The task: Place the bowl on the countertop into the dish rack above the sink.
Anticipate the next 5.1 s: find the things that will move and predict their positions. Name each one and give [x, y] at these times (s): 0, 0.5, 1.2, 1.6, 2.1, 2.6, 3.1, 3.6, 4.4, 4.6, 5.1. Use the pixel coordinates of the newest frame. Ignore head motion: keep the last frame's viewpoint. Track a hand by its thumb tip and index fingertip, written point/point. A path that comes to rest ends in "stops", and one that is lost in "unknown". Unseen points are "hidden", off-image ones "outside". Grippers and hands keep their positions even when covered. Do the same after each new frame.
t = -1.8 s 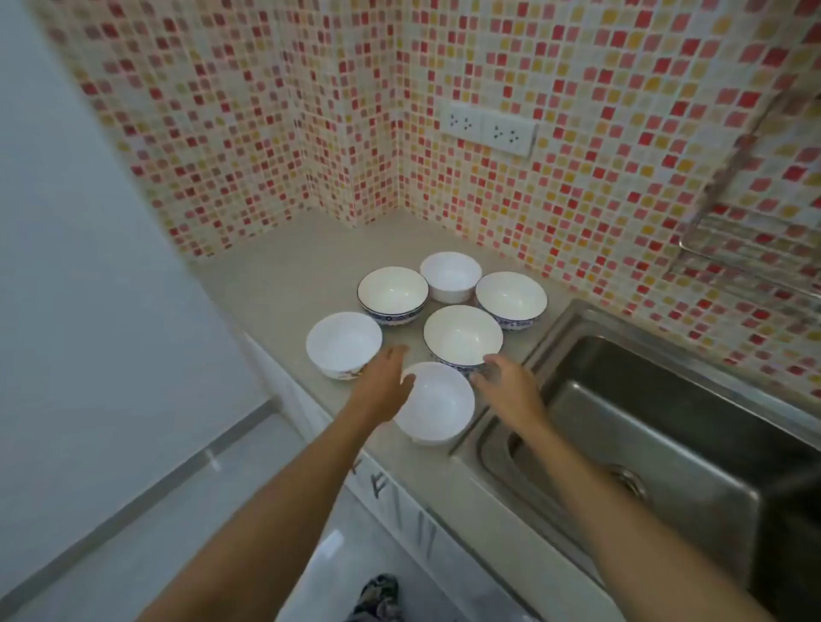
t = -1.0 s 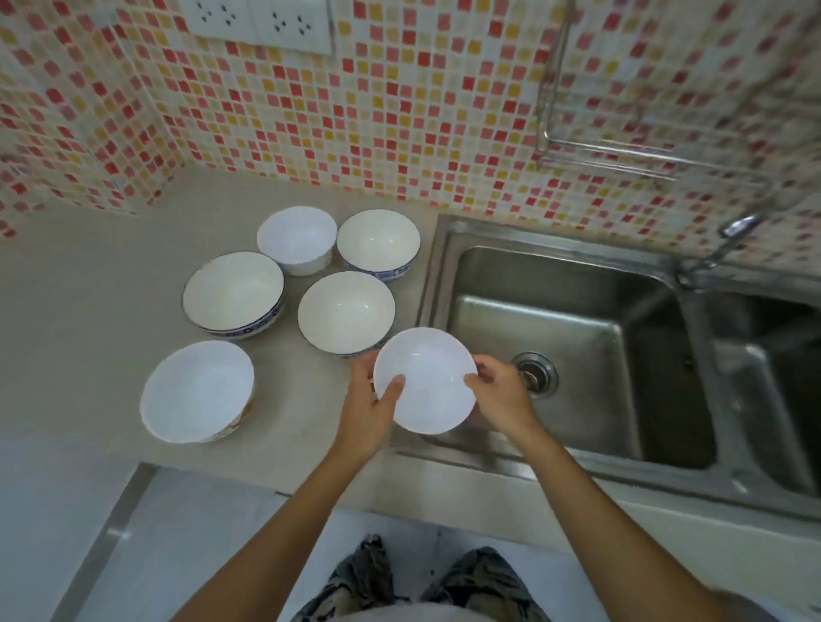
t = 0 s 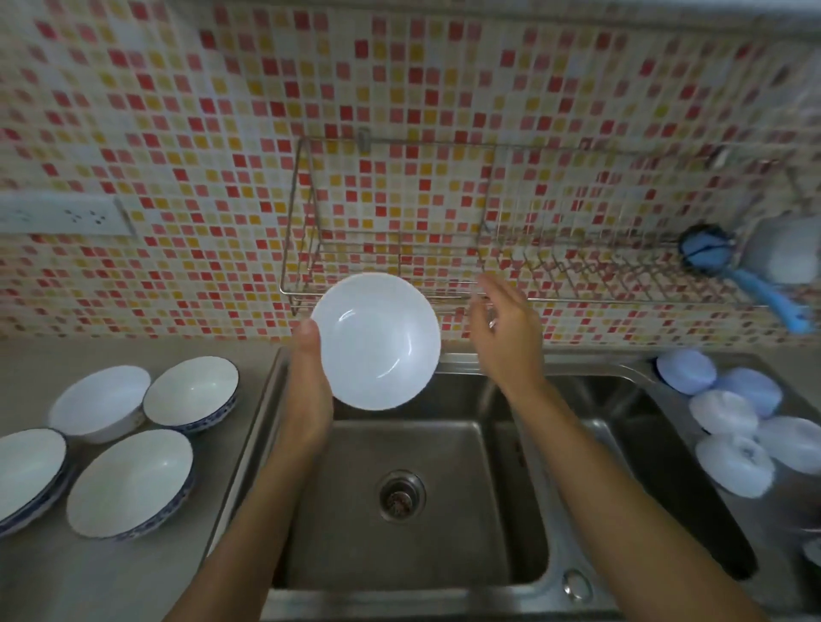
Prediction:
white bowl with bear print: [375, 340] [433, 216] [452, 252] stops
white bowl with cartoon print: outside outside outside outside outside outside outside outside outside outside [182, 391]
left hand: [309, 319]/[332, 306] [437, 228]/[415, 180] [449, 292]/[462, 230] [456, 262]/[457, 233] [452, 261]/[456, 243] [440, 267]/[431, 248] [393, 353]/[374, 308] [3, 547]/outside outside outside [82, 377]/[106, 373]
right hand: [474, 296]/[479, 274] [473, 291]/[486, 271] [472, 290]/[491, 270] [473, 290]/[490, 270] [472, 294]/[486, 273] [474, 294]/[487, 278] [435, 343]/[464, 304] [80, 562]/[90, 505] outside outside [164, 413]/[206, 370]

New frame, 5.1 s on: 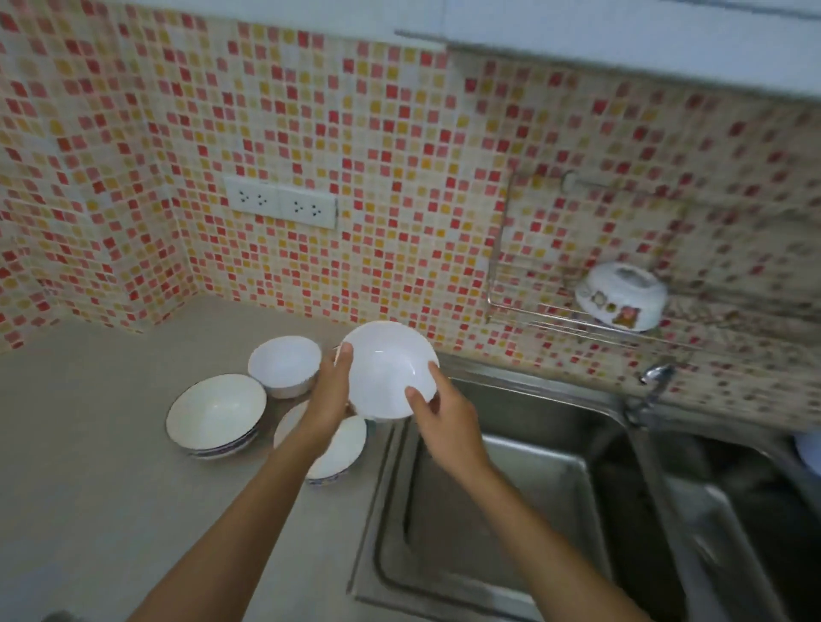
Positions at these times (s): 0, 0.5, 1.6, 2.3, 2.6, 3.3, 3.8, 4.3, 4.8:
white bowl with cartoon print: [387, 369] [523, 294] [527, 275] [541, 279] stops
left hand: [347, 342]/[346, 342] [494, 260]/[494, 256] [555, 307]/[563, 253] [571, 290]/[567, 272] [579, 294]/[569, 281] [560, 324]/[555, 298] [413, 375]/[396, 338] [278, 346]/[253, 324] [257, 341]/[253, 342]
right hand: [410, 386]/[431, 357] [610, 303]/[611, 285] [622, 305]/[647, 284] [637, 306]/[651, 281] [624, 309]/[635, 284] [620, 331]/[635, 313] [453, 391]/[478, 357] [303, 372]/[331, 329] [284, 374]/[310, 331]

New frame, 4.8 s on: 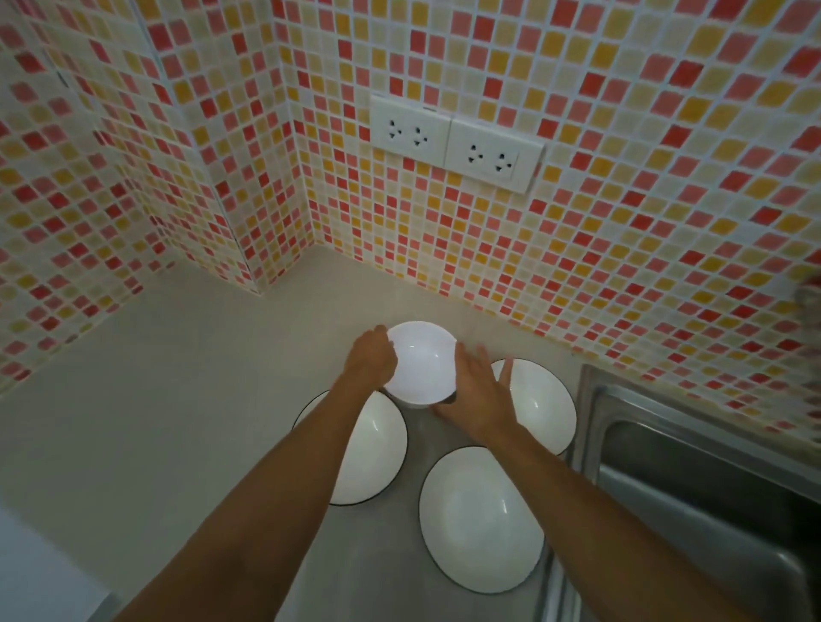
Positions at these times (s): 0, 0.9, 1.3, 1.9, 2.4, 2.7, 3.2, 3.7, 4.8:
white bowl with bear print: [421, 363] [657, 450] [820, 511] outside outside outside outside outside outside
left hand: [388, 340]/[380, 335] [646, 395]/[650, 397] outside outside outside outside outside outside outside
right hand: [422, 396]/[456, 337] [770, 522]/[795, 466] outside outside outside outside outside outside outside

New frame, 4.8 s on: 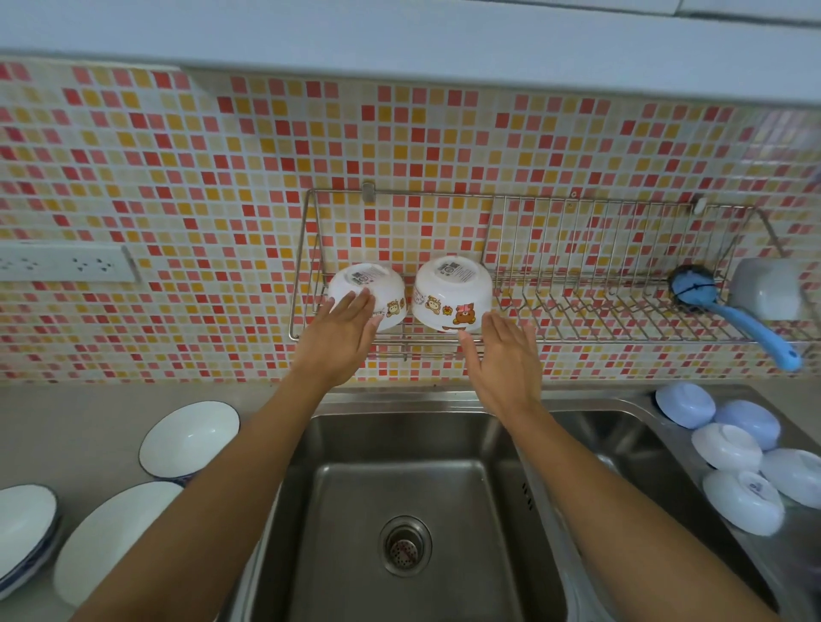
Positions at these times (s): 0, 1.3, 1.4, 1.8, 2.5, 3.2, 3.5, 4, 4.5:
blue-patterned ceramic bowl: [113, 540] [113, 540] [113, 540] [116, 552] [253, 494] [356, 352] [364, 284] [369, 229] [373, 266]
left hand: [376, 319]/[370, 294] [110, 541]/[77, 511] [103, 557]/[70, 523] [80, 587]/[58, 551] [213, 462]/[243, 460] [292, 308]/[325, 313] [309, 241]/[324, 248] [369, 212]/[340, 187] [391, 282]/[374, 249]
right hand: [464, 333]/[488, 317] [173, 526]/[214, 480] [154, 544]/[204, 497] [166, 562]/[176, 545] [297, 520]/[304, 505] [442, 326]/[466, 307] [445, 330]/[469, 318] stops

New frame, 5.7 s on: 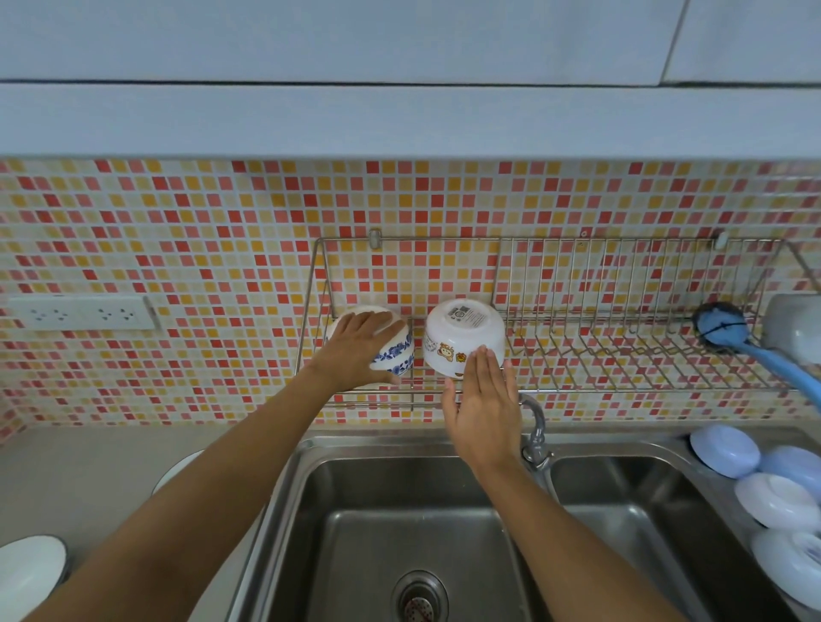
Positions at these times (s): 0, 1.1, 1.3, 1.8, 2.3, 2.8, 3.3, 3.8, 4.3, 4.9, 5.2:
blue-patterned ceramic bowl: [28, 577] [28, 577] [28, 577] [28, 577] [32, 594] [69, 587] [207, 513] [341, 500] [365, 413] [443, 292] [465, 273]
left hand: [399, 380]/[400, 320] [366, 370]/[354, 348] [353, 416]/[345, 382] [68, 547]/[41, 518] outside outside [120, 482]/[160, 487] [276, 459]/[305, 460] [291, 378]/[320, 378] [444, 255]/[423, 234] [479, 288]/[469, 244]
right hand: [451, 380]/[476, 364] [450, 374]/[462, 354] [417, 416]/[442, 376] [158, 565]/[180, 501] outside/[56, 566] [54, 617]/[87, 576] [214, 552]/[227, 511] [375, 489]/[385, 479] [482, 375]/[501, 352] [482, 390]/[497, 376] [484, 383]/[498, 371]

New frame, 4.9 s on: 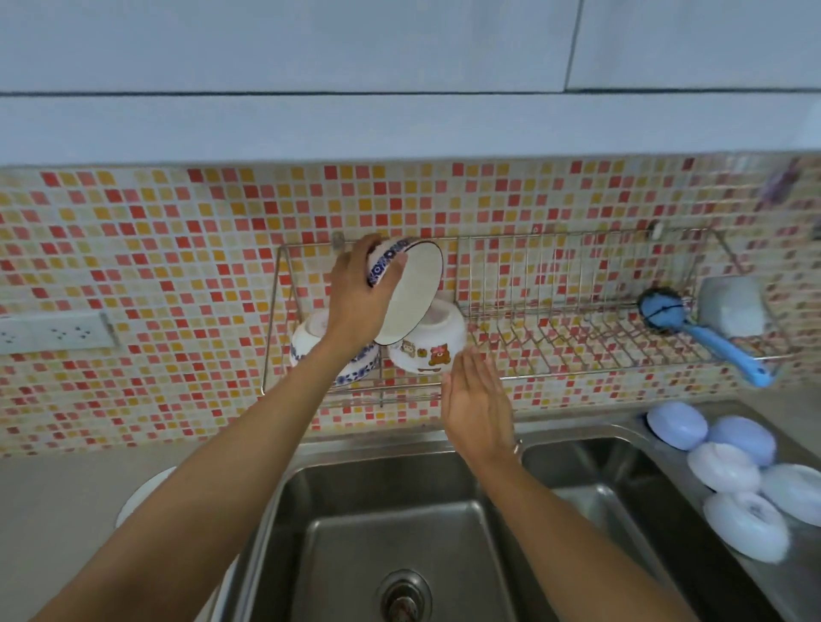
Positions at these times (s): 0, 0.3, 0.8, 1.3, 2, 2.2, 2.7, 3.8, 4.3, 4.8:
blue-patterned ceramic bowl: [404, 289] [425, 270] [418, 308] [424, 329] [424, 331] [426, 330] [422, 332] [428, 330] stops
left hand: [401, 252]/[381, 234] [438, 283]/[426, 242] [440, 332]/[445, 299] [435, 370]/[449, 322] [422, 334]/[412, 296] [417, 334]/[408, 302] [352, 332]/[344, 320] [311, 417]/[306, 377] [124, 495]/[120, 468] [133, 525]/[130, 512]
right hand: [448, 381]/[462, 367] [449, 374]/[463, 363] [451, 374]/[464, 356] [451, 374]/[463, 355] [443, 365]/[462, 332] [413, 356]/[451, 305] [413, 356]/[438, 311] [402, 398]/[427, 364] [210, 535]/[244, 488] [181, 526]/[216, 511]

